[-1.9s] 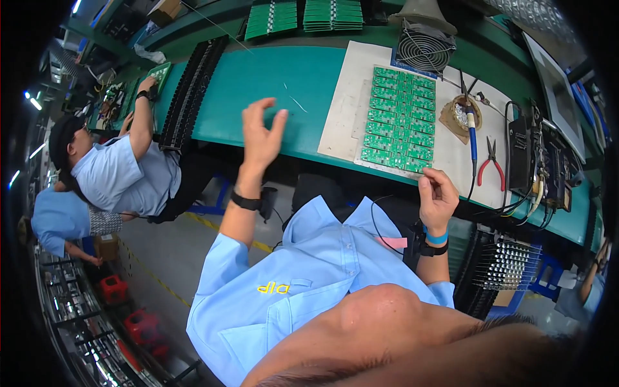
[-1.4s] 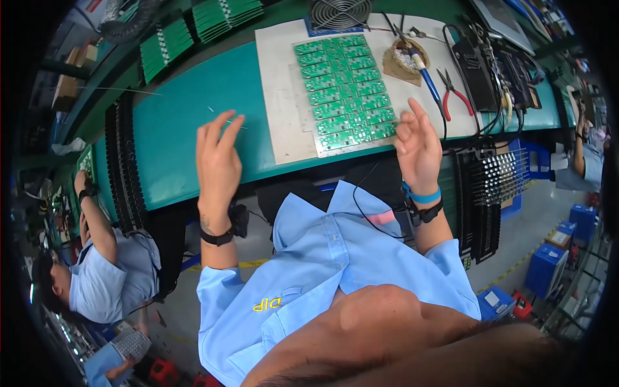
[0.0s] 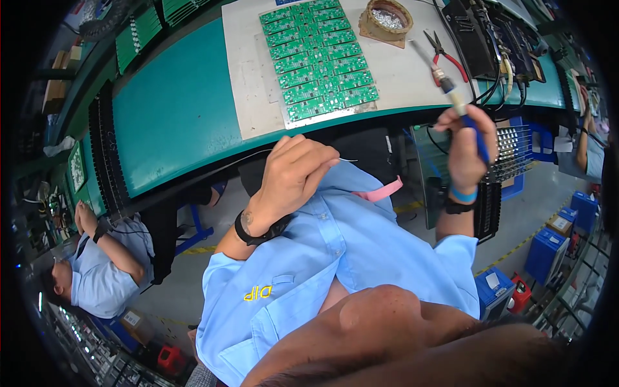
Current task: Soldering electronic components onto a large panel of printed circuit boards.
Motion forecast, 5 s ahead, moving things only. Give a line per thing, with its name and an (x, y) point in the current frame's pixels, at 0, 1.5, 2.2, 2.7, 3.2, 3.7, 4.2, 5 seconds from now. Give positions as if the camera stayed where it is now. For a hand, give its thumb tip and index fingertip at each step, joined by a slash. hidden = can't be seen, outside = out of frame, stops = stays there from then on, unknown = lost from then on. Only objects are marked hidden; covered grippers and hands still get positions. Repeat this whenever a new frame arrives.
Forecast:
blue-handled soldering iron: (455, 99) (398, 121) (381, 122) (378, 118) (379, 120) (416, 62) (382, 103) (375, 82)
long thin solder wire: (227, 165) (188, 71) (190, 92) (190, 91) (189, 91) (188, 103) (188, 95) (182, 68)
left hand: (329, 158)/(332, 155) (311, 96)/(307, 93) (311, 107)/(316, 100) unknown
right hand: (467, 129)/(467, 104) (401, 140)/(408, 127) (383, 139)/(395, 132) (383, 134)/(395, 130) (385, 136)/(397, 132) (415, 81)/(418, 67) (393, 128)/(400, 116) (385, 107)/(393, 99)

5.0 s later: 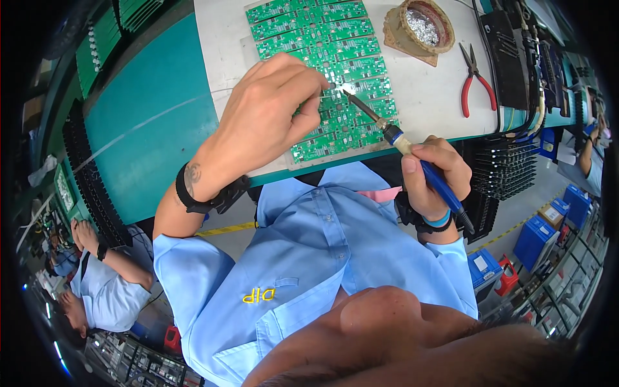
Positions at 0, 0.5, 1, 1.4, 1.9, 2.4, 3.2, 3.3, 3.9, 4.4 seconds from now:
blue-handled soldering iron: (404, 147) (397, 146) (394, 143) (431, 127) (444, 112) (469, 121) (394, 154) (394, 154) (391, 147) (390, 149)
long thin solder wire: (145, 122) (160, 148) (154, 136) (155, 136) (151, 133) (147, 150) (147, 146) (148, 146) (146, 139) (152, 137)
left hand: (308, 101)/(317, 90) (309, 105)/(322, 88) (309, 105)/(322, 87) (305, 104)/(320, 89) (305, 102)/(320, 90) (307, 101)/(322, 88) (306, 105)/(320, 90) (305, 105)/(321, 90) (304, 107)/(303, 104) (308, 107)/(319, 94)
right hand: (406, 156)/(416, 146) (399, 155)/(413, 147) (400, 153)/(409, 142) (437, 141)/(440, 125) (451, 137)/(449, 100) (485, 137)/(473, 103) (400, 165)/(401, 147) (400, 163)/(401, 146) (398, 157)/(397, 140) (394, 160)/(395, 144)

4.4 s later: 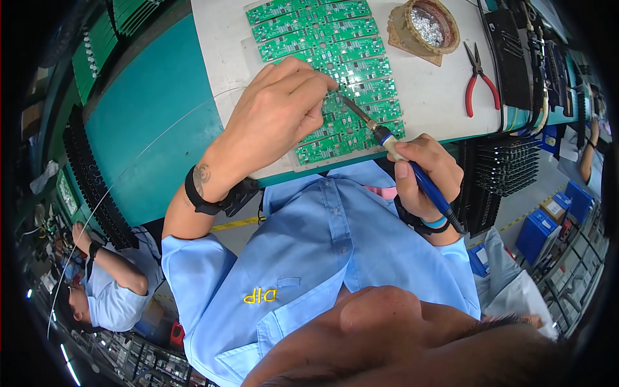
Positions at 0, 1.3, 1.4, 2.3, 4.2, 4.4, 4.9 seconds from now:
blue-handled soldering iron: (394, 148) (396, 149) (396, 149) (407, 140) (398, 139) (400, 140) (405, 142)
left hand: (311, 106)/(322, 93) (316, 106)/(322, 97) (316, 106)/(322, 97) (315, 87)/(311, 81) (321, 98)/(323, 91) stops
right hand: (398, 159)/(399, 142) (400, 160)/(404, 144) (401, 161)/(404, 144) (408, 148)/(413, 133) (404, 150)/(407, 134) unknown

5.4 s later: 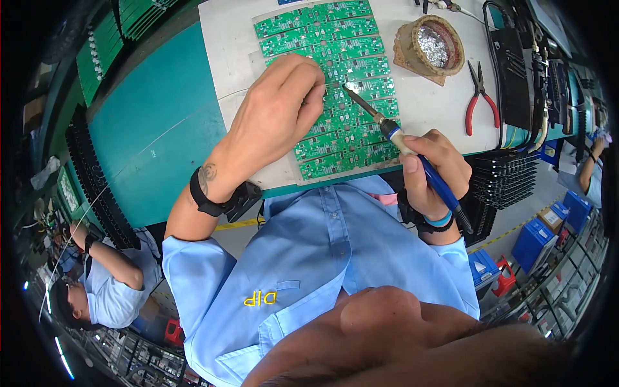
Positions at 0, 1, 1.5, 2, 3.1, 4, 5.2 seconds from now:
long thin solder wire: (157, 139) (167, 143) (170, 145) (169, 139) (157, 126) (146, 93) (155, 102)
left hand: (317, 93)/(315, 86) (320, 104)/(320, 97) (323, 104)/(322, 97) (323, 105)/(322, 98) (313, 88)/(314, 82) (318, 89)/(319, 81) (318, 93)/(322, 84)

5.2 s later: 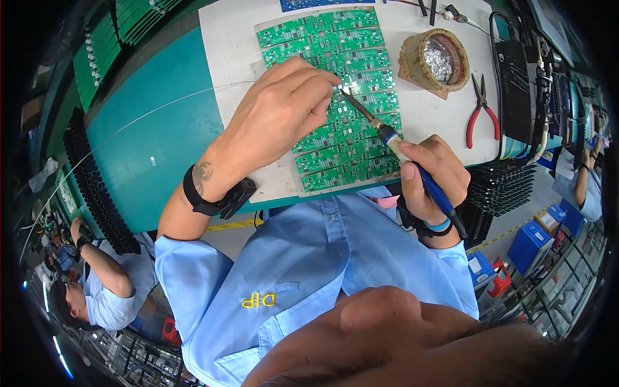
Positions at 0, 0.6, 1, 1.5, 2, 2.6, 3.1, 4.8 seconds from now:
blue-handled soldering iron: (398, 146) (398, 147) (397, 148) (396, 150) (396, 150) (415, 159) (402, 142) (393, 140)
long thin solder wire: (155, 110) (156, 116) (160, 133) (161, 129) (161, 133) (147, 108) (160, 129) (168, 139)
left hand: (320, 103)/(324, 94) (320, 104)/(321, 98) (321, 105)/(322, 99) (322, 106)/(327, 98) (324, 105)/(328, 97) (287, 73)/(280, 64) (314, 94)/(319, 86) (317, 99)/(326, 84)

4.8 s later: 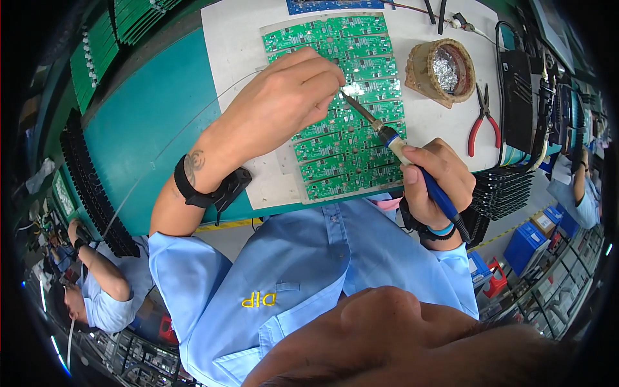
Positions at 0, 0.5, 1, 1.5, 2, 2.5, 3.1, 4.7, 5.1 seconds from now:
blue-handled soldering iron: (399, 148) (403, 152) (460, 139) (409, 139) (401, 136) (401, 138) (400, 140) (394, 126) (395, 127)
long thin solder wire: (169, 143) (163, 127) (145, 99) (147, 84) (158, 110) (154, 94) (159, 117) (155, 95) (156, 94)
left hand: (323, 103)/(332, 89) (323, 105)/(332, 92) (318, 80)/(317, 71) (320, 83)/(322, 75) (317, 88)/(328, 77) (326, 85)/(328, 78) (327, 90)/(329, 80) (318, 77)/(319, 69) (321, 79)/(326, 67)
right hand: (403, 163)/(408, 148) (408, 165)/(412, 150) (452, 159)/(461, 139) (422, 163)/(418, 137) (415, 157)/(411, 134) (408, 157)/(409, 136) (409, 160)/(409, 137) (408, 149)/(405, 124) (403, 149)/(404, 127)

